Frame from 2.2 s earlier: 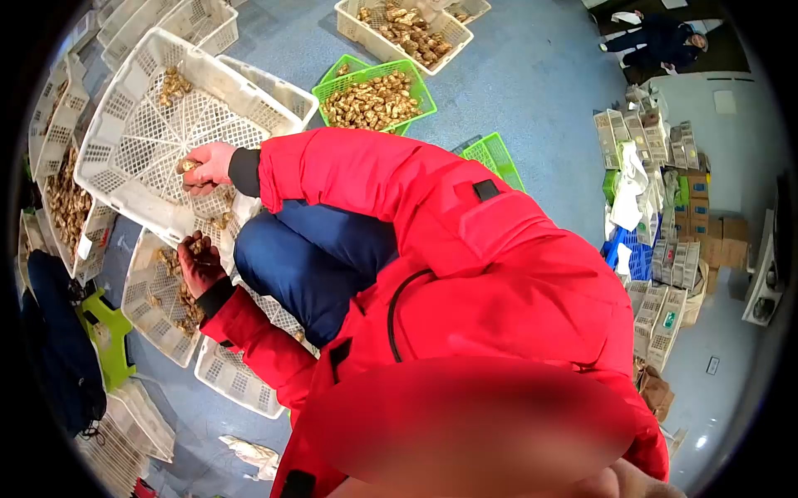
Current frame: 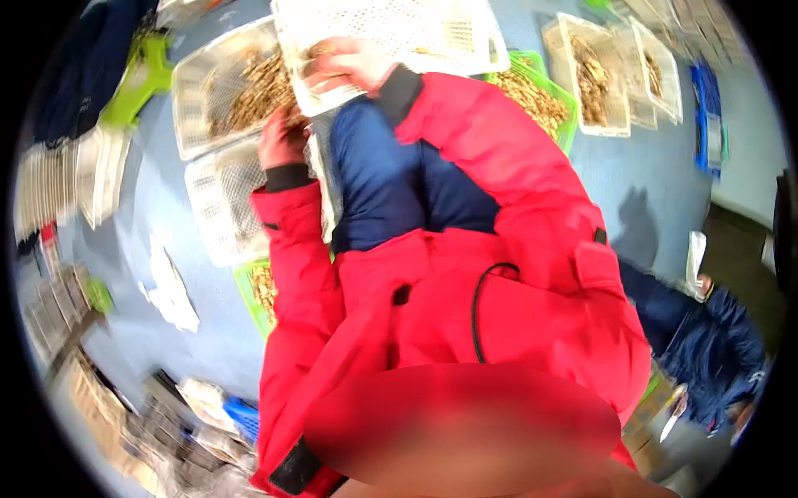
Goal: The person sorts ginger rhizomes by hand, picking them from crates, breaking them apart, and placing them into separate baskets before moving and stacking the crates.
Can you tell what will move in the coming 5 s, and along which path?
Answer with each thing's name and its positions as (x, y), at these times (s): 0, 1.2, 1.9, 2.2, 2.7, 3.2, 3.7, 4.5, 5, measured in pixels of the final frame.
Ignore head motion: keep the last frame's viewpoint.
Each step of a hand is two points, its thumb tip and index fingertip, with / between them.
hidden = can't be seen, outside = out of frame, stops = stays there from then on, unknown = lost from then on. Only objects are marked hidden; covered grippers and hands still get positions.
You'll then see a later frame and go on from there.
elongated ginger rhizome: (294, 124) (293, 124) (316, 91) (328, 87) (317, 91) (299, 94) stops
knobby brown ginger rhizome: hidden hidden hidden (330, 76) (323, 71) (299, 69) stops
rounded ginger piece: (312, 57) outside (381, 8) (348, 40) hidden hidden hidden hidden hidden
small ginger piece: hidden hidden hidden hidden hidden (366, 51) (366, 56) (428, 24) (534, 54)
left hand: (296, 120)/(289, 107) (282, 104)/(289, 100) (302, 76)/(308, 71) (315, 69)/(319, 63) (302, 79)/(306, 71) (284, 81)/(290, 72) (290, 84)/(297, 77) (284, 85)/(295, 80) (289, 80)/(303, 74)
right hand: (323, 61)/(309, 56) (407, 2)/outside (384, 15)/(371, 11) (349, 51)/(343, 36) (344, 50)/(325, 39) (368, 55)/(367, 48) (369, 58)/(364, 52) (432, 17)/(417, 14) (529, 52)/(532, 44)

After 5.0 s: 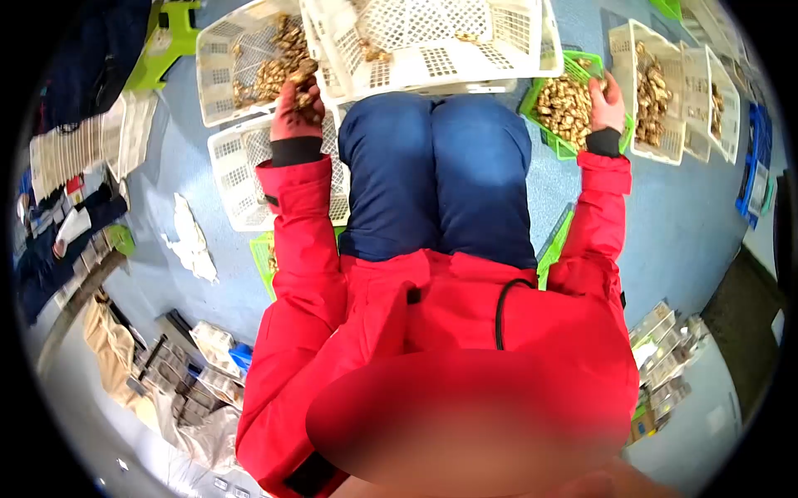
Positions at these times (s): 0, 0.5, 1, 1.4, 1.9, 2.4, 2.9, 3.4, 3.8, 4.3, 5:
elongated ginger rhizome: (303, 100) (295, 100) (299, 100) (297, 98) (301, 99) (280, 102) (276, 98) (279, 95) (268, 129) (267, 122) (270, 120)
knobby brown ginger rhizome: (303, 71) (292, 77) (298, 68) (297, 69) (282, 61) (247, 69) (241, 68) (247, 65) (241, 107) (244, 100) (246, 98)
small pale ginger piece: (466, 39) (459, 27) (461, 17) (504, 26) outside (292, 58) (291, 74) (285, 77) (276, 61) hidden hidden
small ginger bits: (373, 52) (373, 52) (373, 52) (373, 52) (373, 52) (373, 52) (373, 52) (373, 52) (373, 52) (369, 49) (345, 11)
left hand: (286, 86)/(305, 77) (275, 85)/(292, 75) (279, 84)/(296, 74) (278, 85)/(296, 75) (272, 82)/(287, 66) (245, 96)/(253, 74) (240, 94)/(250, 66) (245, 90)/(256, 68) (240, 121)/(242, 106) (240, 117)/(247, 101) (242, 113)/(249, 97)
right hand: (594, 79)/(601, 68) (459, 31)/(464, 22) (468, 26)/(460, 2) (514, 34)/(502, 16) outside (308, 28)/(298, 26) (308, 41)/(297, 42) (299, 46)/(288, 49) (290, 41)/(289, 29) (377, 57)/(378, 39) (354, 15)/outside

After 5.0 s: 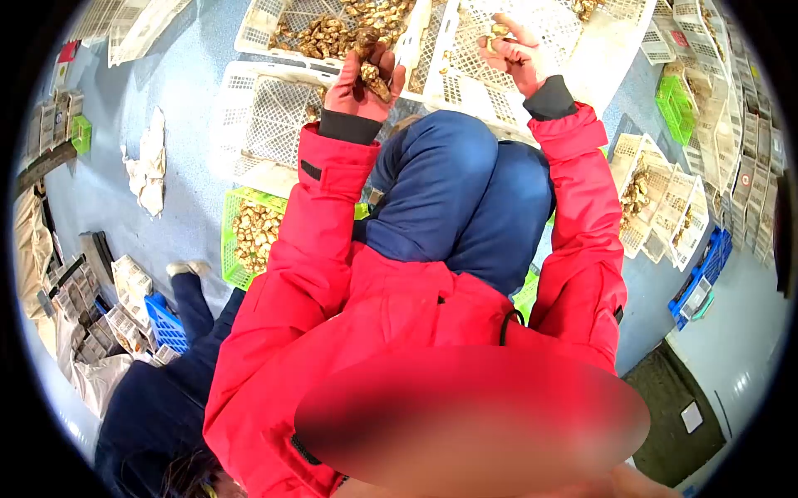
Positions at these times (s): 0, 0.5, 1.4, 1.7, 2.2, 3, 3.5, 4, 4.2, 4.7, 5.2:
elongated ginger rhizome: (374, 81) (366, 79) (455, 81) (501, 99) (467, 84) (453, 80) (458, 81) (443, 87) (437, 91) (402, 92) (455, 71)
knobby brown ginger rhizome: (364, 44) (355, 44) (477, 43) (536, 66) (510, 74) (482, 72) (491, 69) (531, 67) (524, 68) hidden hidden
small ginger bits: (496, 35) (456, 49) hidden hidden hidden hidden hidden hidden hidden hidden hidden
left hand: (348, 56)/(368, 45) (339, 56)/(358, 44) (452, 48)/(469, 44) (514, 72)/(522, 53) (453, 48)/(482, 35) (436, 44)/(456, 29) (438, 48)/(455, 29) (429, 54)/(449, 40) (430, 58)/(446, 47) (398, 60)/(410, 50) (449, 39)/(463, 41)
right hand: (501, 43)/(495, 18) (450, 49)/(458, 41) (603, 171)/(611, 164) (563, 87)/(557, 60) (527, 84)/(526, 53) (507, 77)/(497, 52) (502, 82)/(504, 45) (539, 77)/(536, 38) (534, 75)/(530, 44) (535, 25)/(525, 13) (576, 1)/(590, 1)

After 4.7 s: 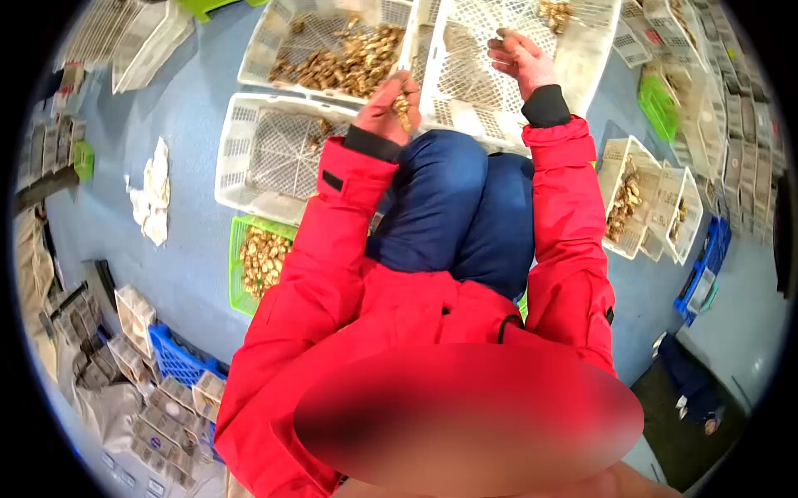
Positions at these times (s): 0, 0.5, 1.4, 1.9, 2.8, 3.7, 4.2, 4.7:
elongated ginger rhizome: (401, 112) (446, 91) (465, 99) (475, 104) (424, 135) (386, 111) (437, 99) (369, 87)
knobby golden ginger rhizome: (556, 15) (553, 10) (491, 68) (502, 56) (431, 77) hidden hidden hidden
short ginger knob: hidden hidden hidden (549, 67) (549, 67) (529, 49) (465, 55) hidden
left hand: (396, 83)/(406, 75) (439, 63)/(451, 64) (480, 68)/(490, 73) (486, 59)/(503, 64) (440, 125)/(452, 101) (391, 80)/(402, 79) (452, 68)/(460, 71) (373, 54)/(387, 56)
right hand: (512, 43)/(504, 33) (550, 16)/(563, 15) (540, 54)/(518, 48) (513, 66)/(503, 41) (437, 92)/(424, 61) (542, 52)/(534, 44) (551, 46)/(542, 36) (533, 66)/(540, 64)

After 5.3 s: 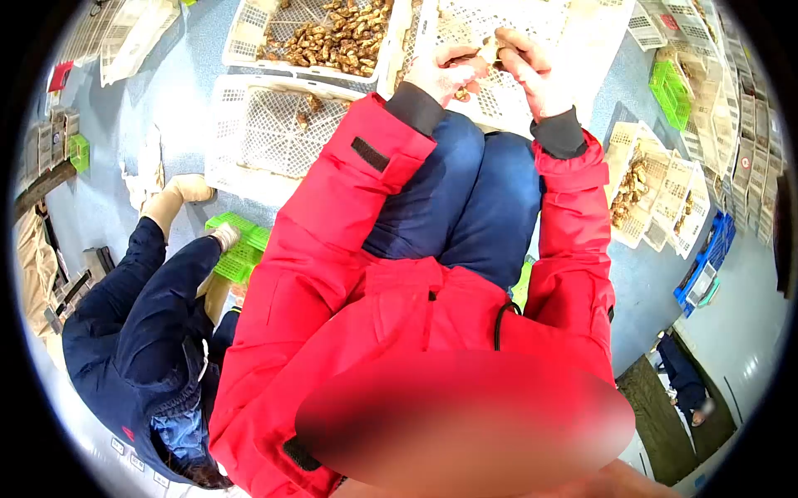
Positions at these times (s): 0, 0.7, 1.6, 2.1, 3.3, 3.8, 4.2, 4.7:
elongated ginger rhizome: (460, 92) (386, 78) (396, 75) (435, 80) (428, 64) (430, 66) (430, 65) (410, 75)
round ginger knob: (442, 68) (442, 68) (483, 44) (462, 48) (412, 36) (414, 39) (416, 39) (401, 49)
curved ginger piece: hidden hidden hidden hidden (514, 18) (459, 48) (461, 46) hidden
left hand: (477, 67)/(482, 51) (381, 48)/(393, 43) (389, 48)/(405, 47) (437, 43)/(449, 45) (402, 38)/(415, 19) (403, 34)/(417, 18) (405, 37)/(418, 21) (390, 49)/(403, 35)
right hand: (506, 58)/(500, 33) (540, 98)/(542, 82) (496, 42)/(475, 37) (467, 57)/(460, 37) (528, 28)/(522, 0) (484, 39)/(465, 29) (473, 54)/(463, 31) outside

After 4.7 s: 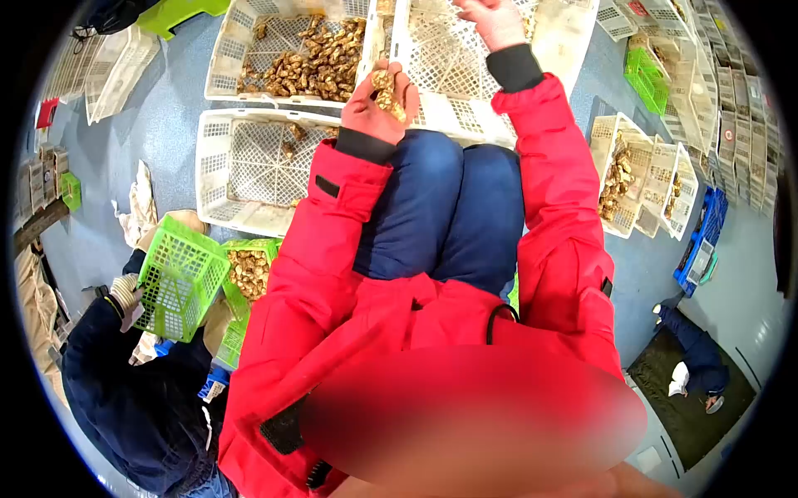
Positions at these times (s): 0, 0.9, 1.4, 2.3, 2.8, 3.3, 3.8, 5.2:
elongated ginger rhizome: (391, 105) (403, 107) (403, 108) (434, 122) (450, 132) (417, 127) (381, 136) (379, 122)
round ginger knob: (380, 80) (399, 78) (398, 78) (431, 88) (469, 117) (435, 110) (361, 124) (366, 94)
stubby ginger piece: (530, 25) (541, 34) (617, 130) (598, 210) (550, 110) (510, 106) (445, 103) (412, 104)
left hand: (369, 80)/(381, 65) (383, 76)/(400, 63) (386, 77)/(398, 64) (419, 86)/(436, 73) (448, 97)/(468, 95) (423, 109)/(430, 79) (354, 89)/(364, 81) (354, 83)/(365, 73)
right hand: (467, 4)/outside (557, 45)/(543, 17) (619, 128)/(619, 107) (606, 205)/(606, 195) (540, 117)/(539, 94) (471, 90)/(464, 52) (480, 89)/(466, 58) (425, 99)/(415, 64)

